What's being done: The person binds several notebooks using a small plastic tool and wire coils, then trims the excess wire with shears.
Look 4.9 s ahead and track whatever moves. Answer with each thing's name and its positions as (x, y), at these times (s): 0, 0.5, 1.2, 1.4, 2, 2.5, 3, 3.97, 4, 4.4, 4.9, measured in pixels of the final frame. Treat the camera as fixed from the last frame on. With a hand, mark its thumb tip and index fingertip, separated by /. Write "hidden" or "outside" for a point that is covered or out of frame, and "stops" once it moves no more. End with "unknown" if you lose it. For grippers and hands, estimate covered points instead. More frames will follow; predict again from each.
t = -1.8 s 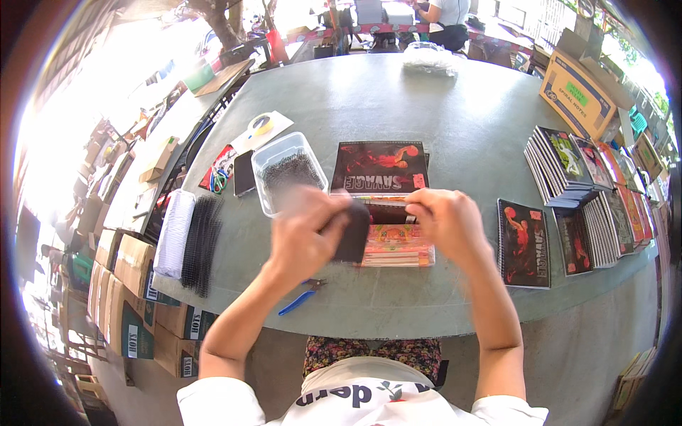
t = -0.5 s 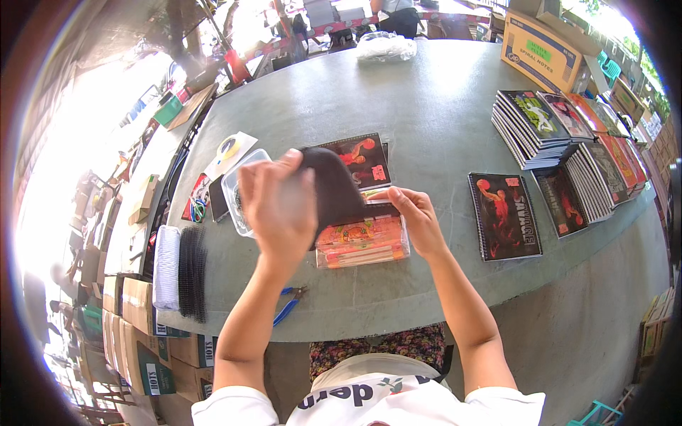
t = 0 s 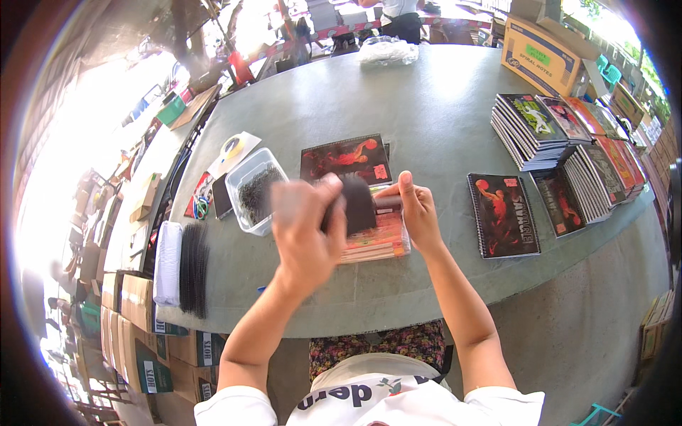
black plastic coil-spinning pad: (355, 206) (368, 221) (381, 293) stops
blue-handled wire shears: (262, 289) (262, 289) (262, 289) (262, 289) (280, 287) (243, 244) (244, 236) (263, 248) (265, 248) (271, 258) (282, 275)
black basketball-cover notebook: (386, 200) (381, 201) (309, 211) (300, 214) (278, 222) (235, 243) (232, 230) (418, 155) (435, 154) (513, 214) (448, 237)
black wire coil: (384, 196) (355, 198) (326, 199) (324, 198) (360, 180) (346, 193) (339, 178) (488, 119) (505, 131) (540, 205) hidden
left hand: (348, 212)/(348, 198) (359, 218)/(364, 202) (392, 208)/(395, 197) (390, 202)/(391, 196) (283, 303)/(287, 281) (276, 243)/(286, 238) (266, 215)/(277, 218) (266, 243)/(275, 241) (268, 243)/(276, 240) (282, 264)/(278, 256) (288, 283)/(274, 265)
right hand: (398, 177)/(374, 194) (399, 177)/(368, 192) (385, 206)/(379, 202) (389, 207)/(386, 203) (299, 202)/(293, 190) (280, 209)/(264, 194) (276, 195)/(285, 188) (498, 152)/(496, 139) (511, 157)/(506, 145) (540, 222)/(544, 216) (454, 167)/(448, 154)

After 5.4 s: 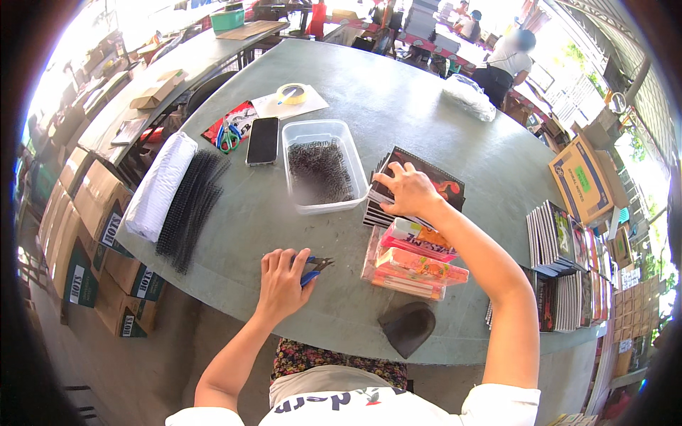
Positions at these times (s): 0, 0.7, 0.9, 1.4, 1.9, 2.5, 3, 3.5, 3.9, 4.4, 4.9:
black plastic coil-spinning pad: (408, 327) (408, 327) (408, 327) (408, 327) (408, 327) (408, 327) (408, 327) (408, 327) (408, 338) (376, 250) (397, 260)
black basketball-cover notebook: hidden (444, 138) (461, 199) (432, 243) (430, 244) (434, 241) (432, 242) (432, 242) (429, 244) (414, 239) (418, 238)
black wire coil: hidden hidden hidden (197, 200) (197, 206) (341, 214) (359, 218) (357, 211) (357, 220) (376, 215) (407, 225)
left hand: (309, 278)/(306, 253) (366, 206)/(355, 187) (416, 217)/(414, 187) (203, 232)/(193, 233) (181, 221)/(177, 217) (343, 221)/(344, 201) (360, 222)/(356, 215) (344, 218)/(342, 218) (409, 320)/(418, 295) (360, 241)/(377, 226) (374, 237)/(389, 224)
right hand: (383, 206)/(377, 178) (501, 152)/(507, 123) (484, 245)/(489, 220) (496, 247)/(493, 224) (396, 227)/(401, 199) (369, 216)/(391, 212) (376, 226)/(380, 214) (377, 215)/(385, 213) (384, 226)/(391, 216) (425, 242)/(426, 236) (426, 247)/(425, 241)

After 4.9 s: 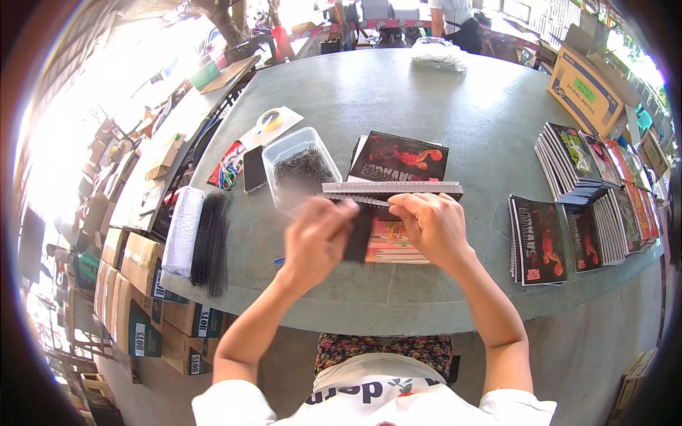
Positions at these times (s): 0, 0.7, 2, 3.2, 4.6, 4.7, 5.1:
black plastic coil-spinning pad: (358, 234) (387, 207) (416, 310) stops
blue-handled wire shears: (279, 261) (279, 261) (279, 261) (309, 232) (293, 242) (298, 226) (307, 263)
black basketball-cover notebook: (384, 208) (420, 205) (402, 209) (390, 212) (384, 212) (379, 213) (394, 221)
black wire coil: (357, 199) (423, 196) (400, 201) (398, 197) (390, 201) (385, 201) (413, 223)
left hand: (332, 219)/(335, 204) (350, 182)/(338, 164) (436, 227)/(439, 208) (321, 249)/(329, 229) (306, 219)/(333, 233) (315, 226)/(329, 230) (314, 273)/(305, 250)
right hand: (393, 214)/(393, 208) (442, 200)/(434, 199) (430, 209)/(426, 203) (333, 200)/(334, 188) (332, 203)/(334, 195) (328, 203)/(328, 193) (351, 249)/(328, 228)

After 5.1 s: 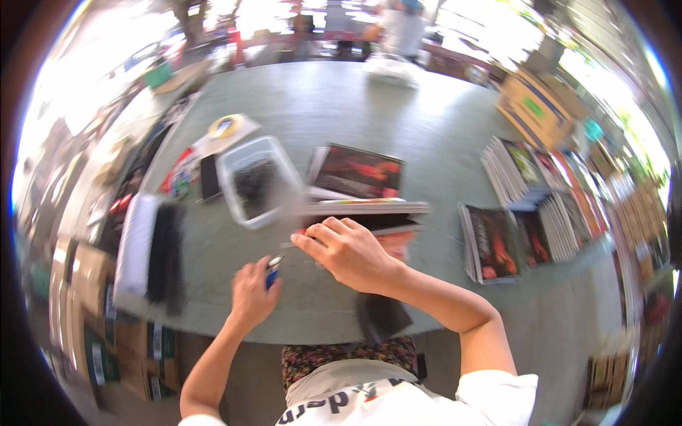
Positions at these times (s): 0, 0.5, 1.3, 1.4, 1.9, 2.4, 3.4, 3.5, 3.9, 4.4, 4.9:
black basketball-cover notebook: (368, 229) (513, 241) (492, 245) stops
black basketball-cover notebook: (362, 213) (362, 213) (364, 230) (366, 234) (354, 212) (371, 234) (367, 213) (369, 211) (367, 214) (361, 217) (352, 219)
black wire coil: (384, 230) (488, 232) (472, 245) stops
black wire coil: hidden hidden (166, 251) (166, 249) (154, 199) (233, 242) (283, 217) (287, 217) (288, 215) (286, 223) (294, 238)
left hand: (276, 284)/(265, 260) (176, 287)/(168, 288) (166, 271)/(162, 277) (172, 265)/(167, 269) (154, 200)/(152, 185) (249, 247)/(243, 235) (283, 225)/(283, 216) (289, 224)/(286, 221) (283, 216)/(287, 234) (289, 235)/(276, 215) (294, 247)/(285, 240)
right hand: (320, 258)/(297, 237) (483, 242)/(489, 232) (331, 256)/(316, 243) (330, 263)/(317, 251) (317, 215)/(319, 181) (346, 247)/(338, 235) (292, 222)/(309, 208) (297, 222)/(310, 209) (300, 223)/(299, 211) (310, 224)/(294, 214) (309, 222)/(306, 220)

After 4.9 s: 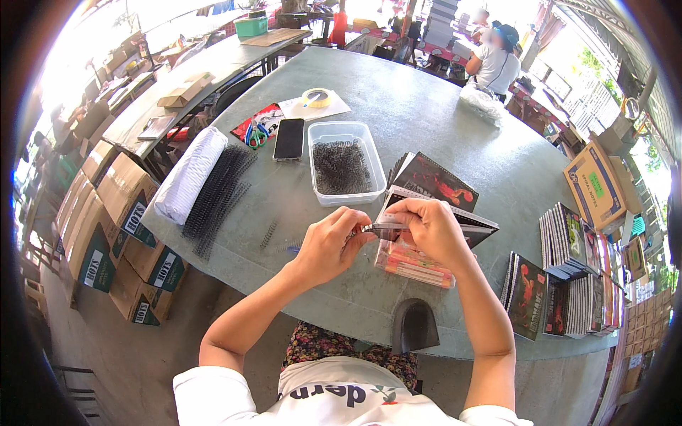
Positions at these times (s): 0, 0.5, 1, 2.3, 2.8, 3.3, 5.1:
black plastic coil-spinning pad: (415, 326) (415, 326) (415, 326) (389, 248) (402, 247) (421, 257) (430, 315)
black wire coil: (371, 227) (368, 216) (357, 211) (371, 200) (397, 209) (429, 218) (432, 228)
left hand: (367, 236)/(362, 226) (361, 219)/(360, 210) (350, 205)/(339, 212) (376, 233)/(385, 224) (387, 228)/(399, 217) (411, 238)/(426, 227) (436, 294)/(449, 282)
right hand: (392, 217)/(388, 214) (381, 229)/(373, 210) (378, 217)/(385, 205) (443, 230)/(449, 225) (437, 230)/(439, 229) (445, 236)/(443, 227) (483, 243)/(459, 237)

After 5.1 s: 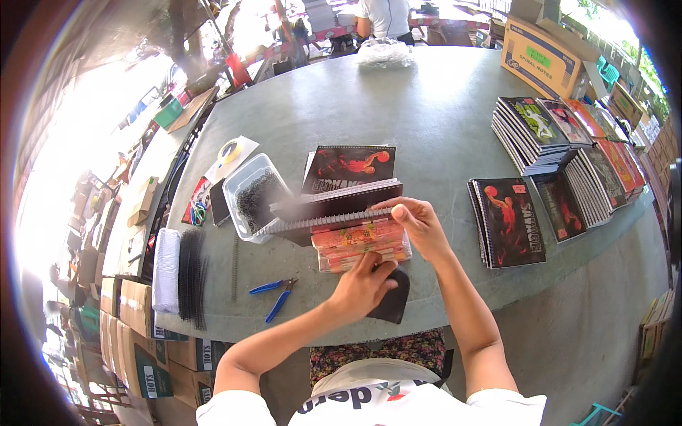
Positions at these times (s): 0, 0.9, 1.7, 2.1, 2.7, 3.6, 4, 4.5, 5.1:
blue-handled wire shears: (277, 294) (277, 294) (290, 287) (277, 247) (266, 238) (267, 245) (281, 293) stops
black basketball-cover notebook: (330, 224) (322, 222) (332, 225) (319, 224) (314, 223) (332, 216) (457, 155) (506, 219) (491, 228)
black basketball-cover notebook: (337, 200) (337, 200) (337, 200) (337, 200) (337, 200) (337, 200) (337, 200) (337, 200) (330, 219)
black wire coil: (332, 219) (320, 217) (347, 218) (331, 213) (325, 207) (336, 202) (517, 137) (481, 225) (468, 234)
left hand: (387, 273)/(392, 257) (394, 214)/(391, 200) (281, 303)/(281, 277) (279, 256)/(289, 244) (279, 247)/(286, 247) (284, 255)/(281, 238) (277, 290)/(265, 274) (231, 297)/(226, 296) (191, 243)/(201, 238)
right hand: (395, 203)/(374, 209) (397, 218)/(389, 206) (294, 239)/(290, 224) (282, 220)/(281, 207) (284, 218)/(283, 209) (288, 224)/(287, 213) (505, 167)/(511, 154) (528, 232)/(527, 218) (298, 230)/(305, 212)

